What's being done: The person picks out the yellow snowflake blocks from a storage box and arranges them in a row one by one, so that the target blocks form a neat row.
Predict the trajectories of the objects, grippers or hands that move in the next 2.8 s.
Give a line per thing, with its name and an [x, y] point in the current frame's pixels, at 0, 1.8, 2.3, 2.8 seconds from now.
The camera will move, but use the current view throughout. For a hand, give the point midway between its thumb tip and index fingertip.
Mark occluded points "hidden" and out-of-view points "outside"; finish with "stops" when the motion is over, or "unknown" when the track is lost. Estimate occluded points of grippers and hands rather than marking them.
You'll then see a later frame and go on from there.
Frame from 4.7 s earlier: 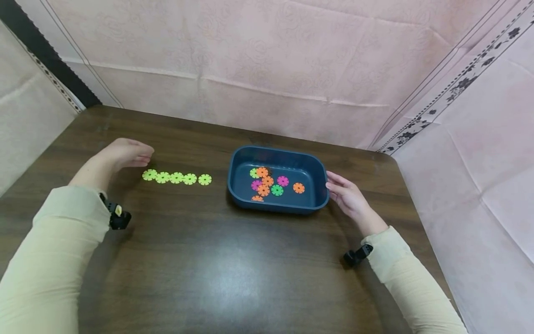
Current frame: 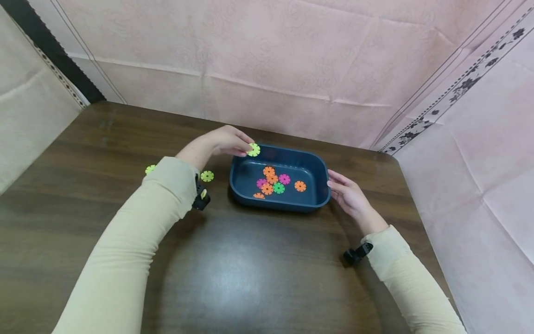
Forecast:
yellow snowflake block: [254, 149] hidden hidden [137, 170]

